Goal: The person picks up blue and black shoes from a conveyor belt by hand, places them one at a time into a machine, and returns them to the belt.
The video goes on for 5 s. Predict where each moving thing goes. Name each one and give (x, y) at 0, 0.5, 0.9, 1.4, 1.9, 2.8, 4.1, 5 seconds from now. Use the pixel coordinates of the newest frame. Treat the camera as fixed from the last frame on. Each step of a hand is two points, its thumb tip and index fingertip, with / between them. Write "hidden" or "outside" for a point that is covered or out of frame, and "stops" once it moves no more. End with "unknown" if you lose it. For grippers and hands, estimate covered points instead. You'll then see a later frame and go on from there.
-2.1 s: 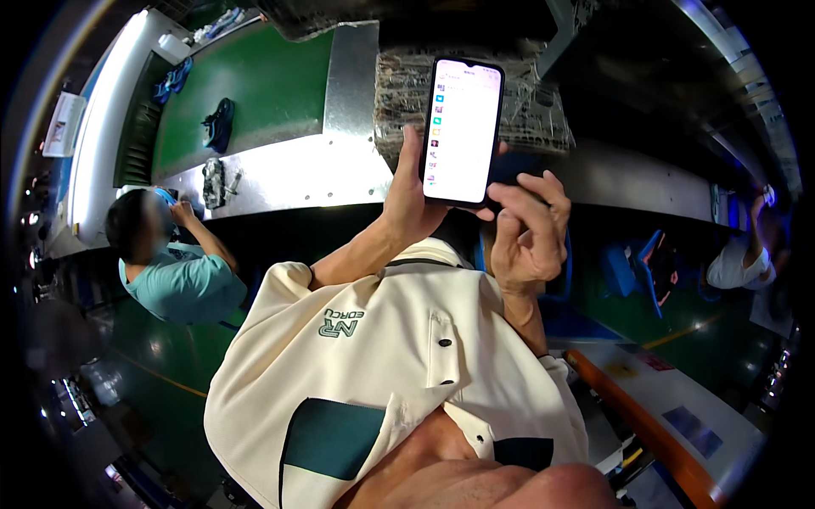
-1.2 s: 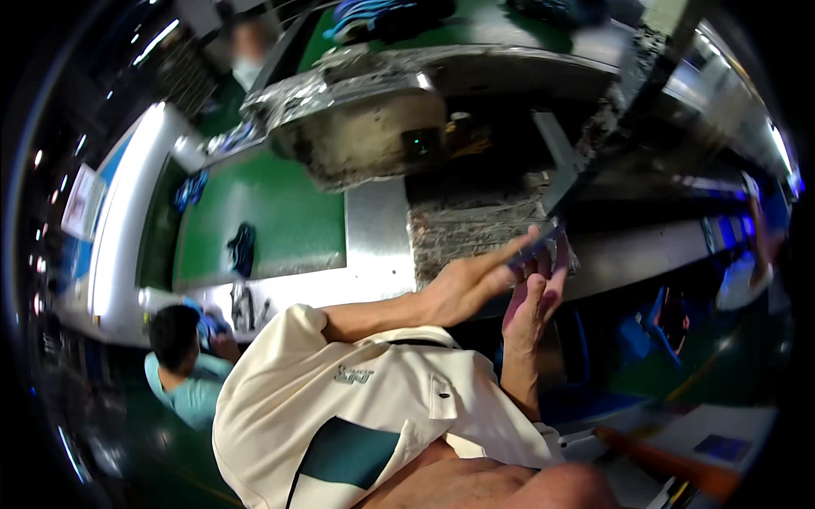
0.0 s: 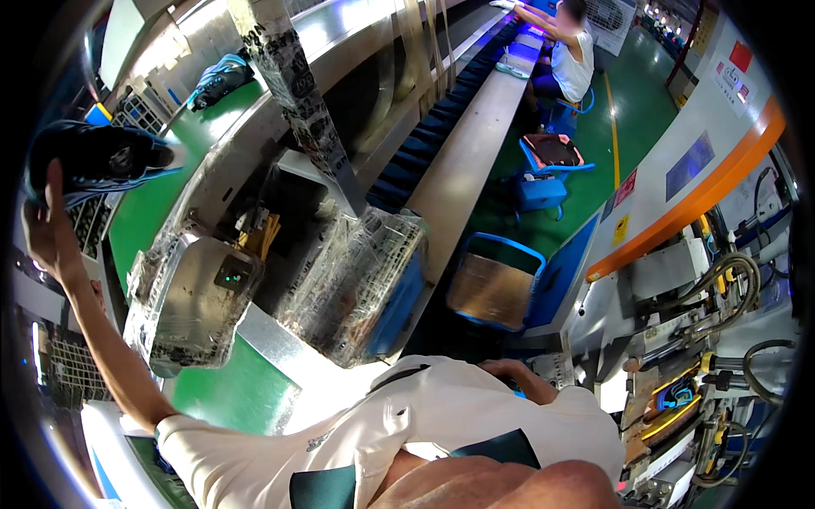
blue and black shoe: (99, 159) (318, 303) (299, 296) (431, 329) (663, 461) (683, 401) hidden hidden
blue and black shoe: (675, 397) (675, 397) (675, 397) (675, 397) (675, 397) (650, 404) (304, 421) (253, 396)
blue and black shoe: (220, 83) (220, 83) hidden hidden hidden hidden hidden (140, 152)
left hand: (58, 175)/(49, 179) (269, 263)/(289, 261) (282, 273)/(292, 278) (353, 304)/(380, 283) (658, 416)/(656, 409) (637, 403)/(635, 390) (302, 427)/(306, 428) (270, 402)/(257, 411)
right hand: (473, 379)/(466, 372) (463, 351)/(462, 344) (337, 326)/(327, 267) (435, 345)/(460, 289) (644, 472)/(664, 465) (690, 399)/(691, 409) (552, 317)/(552, 307) (153, 160)/(147, 142)

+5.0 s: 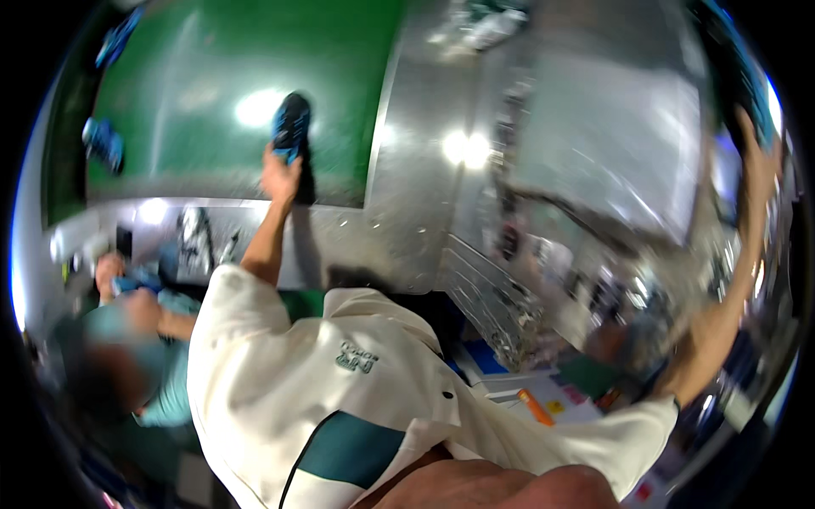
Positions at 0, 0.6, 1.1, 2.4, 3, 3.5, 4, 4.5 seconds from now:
blue and black shoe: hidden hidden hidden (447, 484) (468, 425) (384, 336) (300, 158) (294, 142)
blue and black shoe: (290, 127) (263, 144) stops
blue and black shoe: (739, 70) (597, 383) (459, 441) (415, 475) (441, 475) stops
left hand: (299, 159)/(271, 145) (512, 328)/(515, 327) (459, 485)/(465, 477) (457, 478)/(457, 472) (460, 434)/(462, 426) (363, 340)/(359, 333) (285, 167)/(272, 163) (297, 176)/(280, 165)
right hand: (739, 122)/(752, 113) (679, 453)/(684, 444) (444, 506)/(458, 499) (431, 499)/(422, 500) (450, 475)/(453, 481) (483, 449)/(488, 445) outside unknown

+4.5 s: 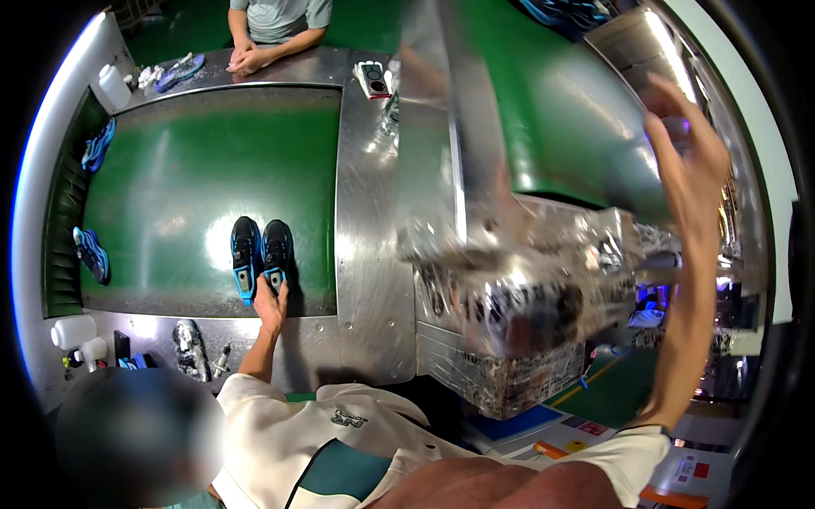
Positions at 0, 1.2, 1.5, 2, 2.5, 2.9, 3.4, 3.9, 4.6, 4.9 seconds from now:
blue and black shoe: outside outside outside outside outside outside (536, 487) (446, 473) (325, 249) (313, 144)
blue and black shoe: (563, 11) (739, 362) (606, 473) outside outside outside outside outside hidden hidden
left hand: (284, 282)/(267, 274) (414, 363)/(412, 335) (588, 467)/(603, 434) outside outside outside (533, 486)/(532, 478) (432, 471)/(427, 465) (312, 251)/(303, 251) (307, 148)/(295, 146)
right hand: (659, 130)/(661, 83) (741, 316)/(760, 299) (616, 471)/(625, 459) outside outside outside outside (472, 480)/(477, 477) (583, 355)/(592, 352) (587, 347)/(594, 347)

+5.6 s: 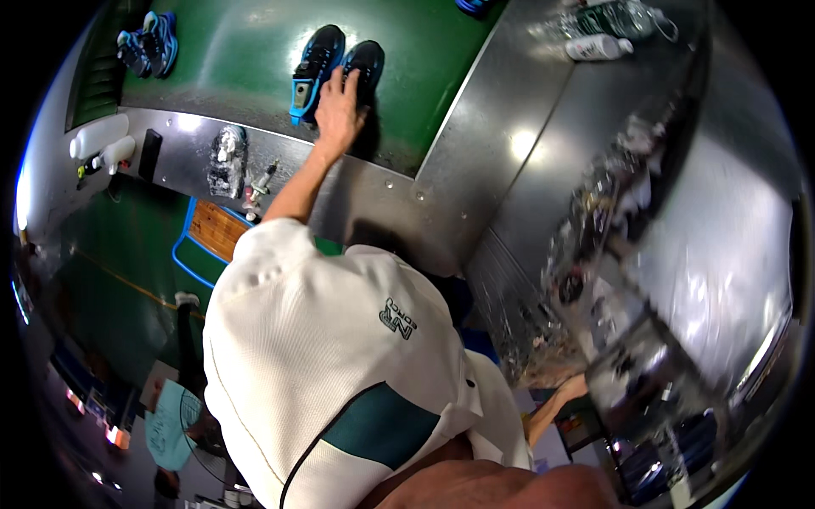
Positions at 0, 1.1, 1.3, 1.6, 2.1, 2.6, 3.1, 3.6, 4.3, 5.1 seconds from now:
blue and black shoe: (362, 74) (512, 195) stops
blue and black shoe: (316, 74) (316, 74) (312, 66) (359, 81) (489, 167) (467, 166) (477, 148) (488, 129) stops
blue and black shoe: hidden hidden hidden hidden hidden (728, 398) (776, 277) (787, 248) (617, 463) (393, 470)
left hand: (366, 106)/(358, 72) (351, 91)/(320, 59) (315, 87)/(291, 62) (358, 101)/(337, 88) (485, 197)/(473, 151) (476, 206)/(465, 185) (482, 187)/(478, 168) (413, 219)/(413, 214) (535, 415)/(531, 405) (402, 469)/(410, 464)
right hand: (597, 367)/(601, 370) (596, 359)/(599, 361) (598, 360)/(599, 362) (598, 362)/(602, 364) (594, 360)/(600, 362) (602, 384)/(612, 386) (763, 306)/(780, 315) unknown

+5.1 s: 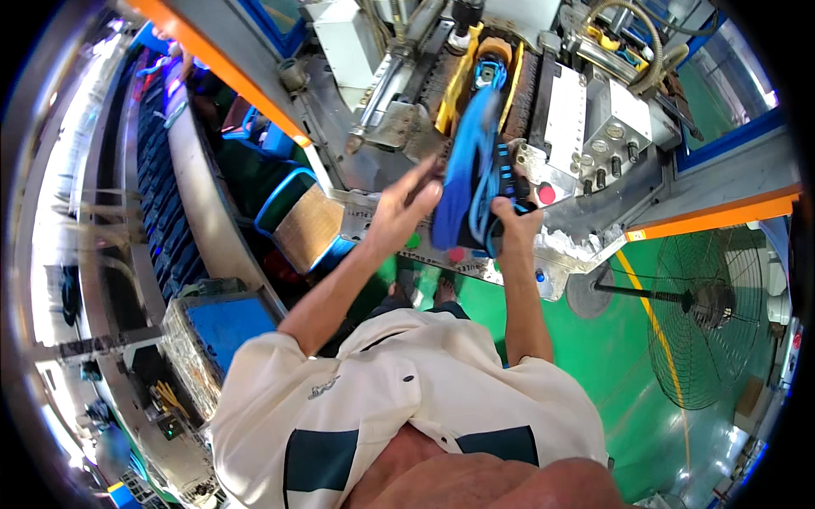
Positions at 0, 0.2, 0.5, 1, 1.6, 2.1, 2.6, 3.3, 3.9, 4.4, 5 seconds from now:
blue and black shoe: (489, 74) (489, 74) (489, 73) (356, 150) (289, 297) (314, 403) (293, 460) (258, 466) stops
blue and black shoe: (475, 174) (555, 176) (585, 165) (487, 82) (452, 94) hidden hidden hidden hidden hidden hidden
blue and black shoe: hidden hidden hidden hidden hidden hidden (139, 477) (133, 459) (123, 453) (248, 291) (551, 173)
left hand: (440, 190)/(435, 158) (484, 105)/(474, 103) (492, 85)/(478, 78) (315, 179)/(318, 165) (289, 326)/(289, 324) (321, 416)/(327, 415) (297, 463)/(304, 464) (267, 453)/(268, 462) (250, 419)/(240, 400) (241, 308)/(228, 281) (486, 107)/(482, 102)
right hand: (492, 200)/(509, 175) (566, 199)/(588, 184) (599, 180)/(624, 174) (489, 69)/(513, 68) (417, 149)/(413, 141) (313, 211)/(306, 205) (116, 426)/(113, 433) (122, 451)/(113, 454) (126, 425)/(102, 424) (284, 313)/(275, 241) (562, 194)/(587, 179)

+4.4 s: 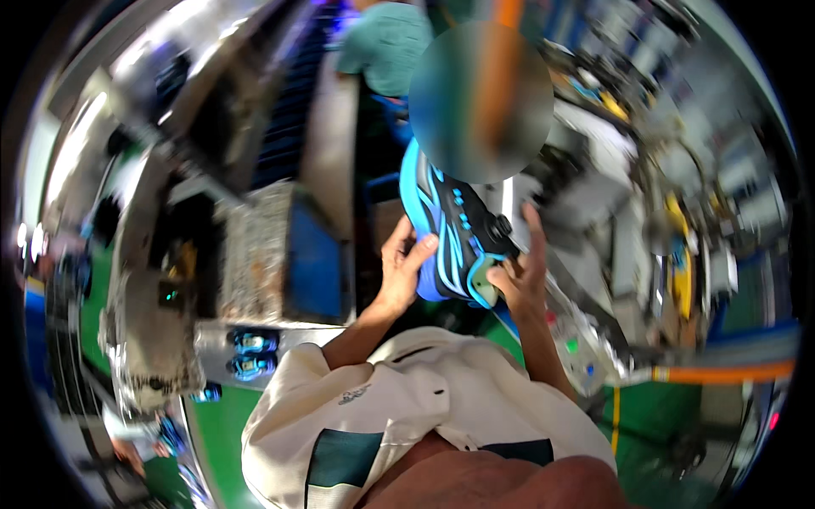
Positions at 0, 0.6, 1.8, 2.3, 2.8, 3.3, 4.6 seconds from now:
blue and black shoe: hidden hidden (453, 226) (382, 363) (251, 398) (240, 397) (205, 384)
blue and black shoe: (452, 232) (651, 292) (626, 204) hidden hidden hidden hidden
blue and black shoe: hidden hidden hidden hidden hidden (102, 233) (429, 263)
left hand: (439, 241)/(429, 208) (636, 224)/(631, 219) (430, 257)/(422, 251) (376, 378)/(377, 377) (263, 395)/(264, 403) (258, 386)/(263, 399) (345, 283)/(390, 254)
right hand: (487, 271)/(513, 212) (659, 307)/(673, 306) (621, 193)/(637, 194) (508, 243)/(506, 235) (261, 189)/(255, 182) (90, 261)/(78, 291) (421, 173)/(417, 173)

